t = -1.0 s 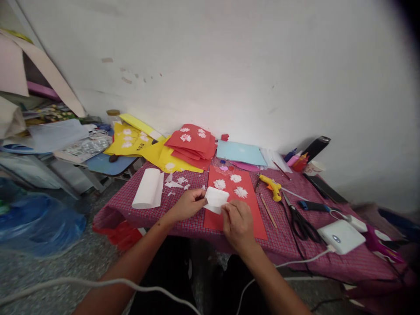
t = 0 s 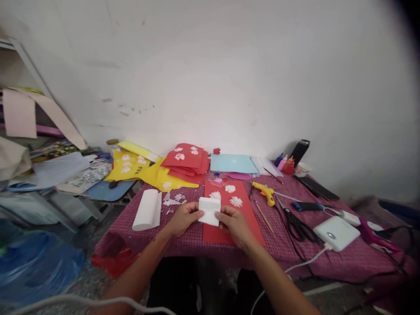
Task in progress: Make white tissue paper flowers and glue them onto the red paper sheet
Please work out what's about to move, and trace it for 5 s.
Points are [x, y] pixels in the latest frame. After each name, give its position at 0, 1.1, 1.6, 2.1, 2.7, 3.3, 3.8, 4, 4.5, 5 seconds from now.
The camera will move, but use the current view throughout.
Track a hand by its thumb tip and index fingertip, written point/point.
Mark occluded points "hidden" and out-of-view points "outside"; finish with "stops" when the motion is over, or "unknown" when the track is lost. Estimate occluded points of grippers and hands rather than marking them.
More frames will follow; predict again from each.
folded white tissue paper: [209, 211] [221, 234] [219, 227] [215, 233] [214, 229] [218, 235] [219, 235] [219, 236] [219, 242] [221, 252]
left hand: [204, 213]/[205, 211] [214, 228]/[215, 224] [214, 225]/[218, 221] [207, 225]/[216, 223] [208, 228]/[219, 227] [216, 235]/[218, 233] [215, 233]/[220, 231] [214, 233]/[219, 233] [216, 239]/[221, 235] [210, 249]/[216, 250]
right hand: [216, 212]/[217, 217] [232, 232]/[229, 229] [227, 234]/[227, 226] [227, 243]/[219, 237] [226, 242]/[220, 235] [228, 237]/[223, 235] [227, 237]/[224, 242] [227, 237]/[226, 245] [229, 240]/[224, 239] [232, 246]/[228, 246]

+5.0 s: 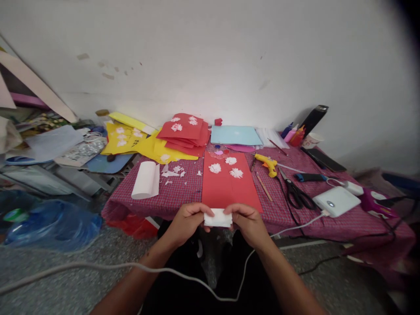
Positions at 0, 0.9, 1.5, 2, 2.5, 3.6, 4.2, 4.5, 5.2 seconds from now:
folded white tissue paper: [218, 218] [217, 214] [214, 205] [214, 203] [206, 190] [194, 184] stops
black scissors: [295, 192] [295, 192] [295, 192] [290, 187] hidden [227, 229] [225, 230] stops
left hand: [207, 216]/[213, 216] [210, 215]/[214, 206] [218, 206]/[216, 203] [219, 203]/[217, 202] [206, 191]/[207, 191] [195, 184]/[198, 185] stops
right hand: [229, 213]/[225, 213] [233, 221]/[223, 219] [275, 204]/[267, 194] [296, 199]/[298, 196] unknown

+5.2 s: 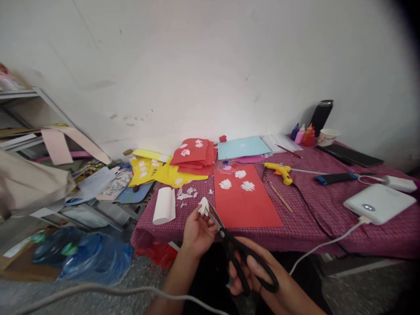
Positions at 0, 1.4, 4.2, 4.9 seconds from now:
folded white tissue paper: [204, 207] [208, 213] [204, 222] [204, 225]
black scissors: [236, 249] [233, 242] [219, 245] [218, 245]
left hand: [204, 205]/[209, 206] [206, 211]/[212, 216] [199, 220]/[207, 230] [200, 224]/[207, 231]
right hand: [247, 257]/[230, 241] [244, 249]/[229, 241] [227, 250]/[218, 243] [227, 253]/[219, 245]

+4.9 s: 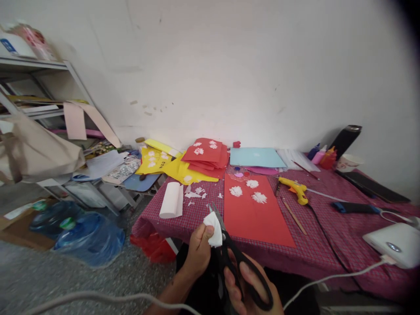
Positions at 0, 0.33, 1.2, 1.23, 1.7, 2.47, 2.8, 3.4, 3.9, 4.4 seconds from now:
folded white tissue paper: [214, 228] [215, 231] [211, 226] [211, 224] [225, 223] [245, 253] [243, 248] [237, 234] [230, 223] [229, 223]
black scissors: [234, 255] [235, 253] [303, 235] [311, 232] [315, 228] [317, 237] [317, 237] [317, 237] [314, 231] [323, 231]
left hand: [210, 227]/[215, 235] [212, 228]/[214, 238] [207, 223]/[205, 235] [207, 222]/[205, 234] [221, 219]/[221, 228] [242, 245]/[235, 255] [240, 246]/[240, 244] [233, 234]/[232, 232] [228, 223]/[225, 221] [227, 222]/[223, 220]
right hand: [240, 264]/[229, 253] [244, 260]/[229, 252] [305, 247]/[300, 231] [314, 245]/[309, 229] [321, 236]/[324, 235] [254, 257]/[247, 237] [245, 245]/[246, 244] [242, 232]/[244, 237] [322, 240]/[323, 235] [331, 241]/[327, 229]

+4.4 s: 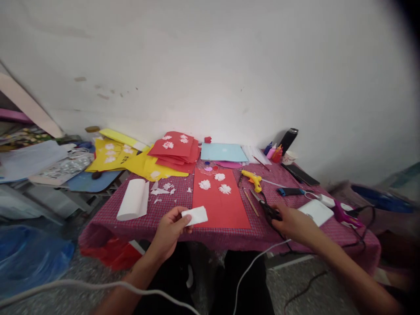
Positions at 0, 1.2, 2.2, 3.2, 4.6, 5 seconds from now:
folded white tissue paper: [195, 216] [175, 185] [181, 190] [180, 189] [180, 185] [182, 186]
black scissors: [269, 212] [196, 225] [185, 222] [183, 217] [185, 210] [188, 210]
left hand: [192, 216]/[190, 214] [172, 185]/[169, 185] [180, 191]/[177, 189] [179, 189]/[176, 188] [181, 185]/[177, 186] [183, 186]/[179, 186]
right hand: [274, 218]/[272, 210] [199, 241]/[199, 220] [185, 228]/[186, 218] [184, 224]/[185, 214] [187, 215]/[189, 212] [189, 216]/[192, 214]

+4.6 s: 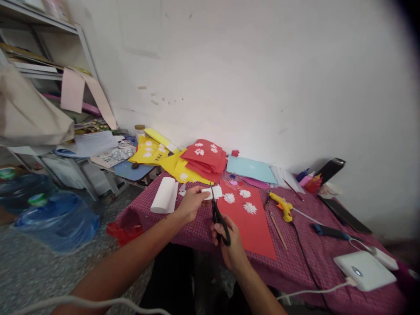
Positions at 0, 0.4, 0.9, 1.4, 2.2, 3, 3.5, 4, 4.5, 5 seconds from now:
folded white tissue paper: [211, 192] [213, 194] [211, 195] [212, 196] [211, 196] [211, 196] [211, 195] [211, 183] stops
black scissors: [219, 219] [221, 219] [219, 220] [220, 223] [218, 220] [218, 219] [215, 214] [216, 199] [215, 192] [215, 192]
left hand: [212, 193]/[208, 193] [214, 194]/[210, 193] [212, 195]/[209, 194] [213, 196]/[209, 195] [210, 197]/[208, 196] [212, 197]/[209, 196] [211, 197]/[208, 196] [213, 185]/[210, 183] stops
right hand: [215, 224]/[216, 222] [217, 225]/[219, 225] [215, 225]/[217, 225] [216, 225]/[219, 227] [214, 223]/[215, 222] [215, 220]/[216, 222] [213, 215]/[214, 219] [214, 196]/[214, 202] [214, 190]/[213, 196] [214, 189]/[215, 196]

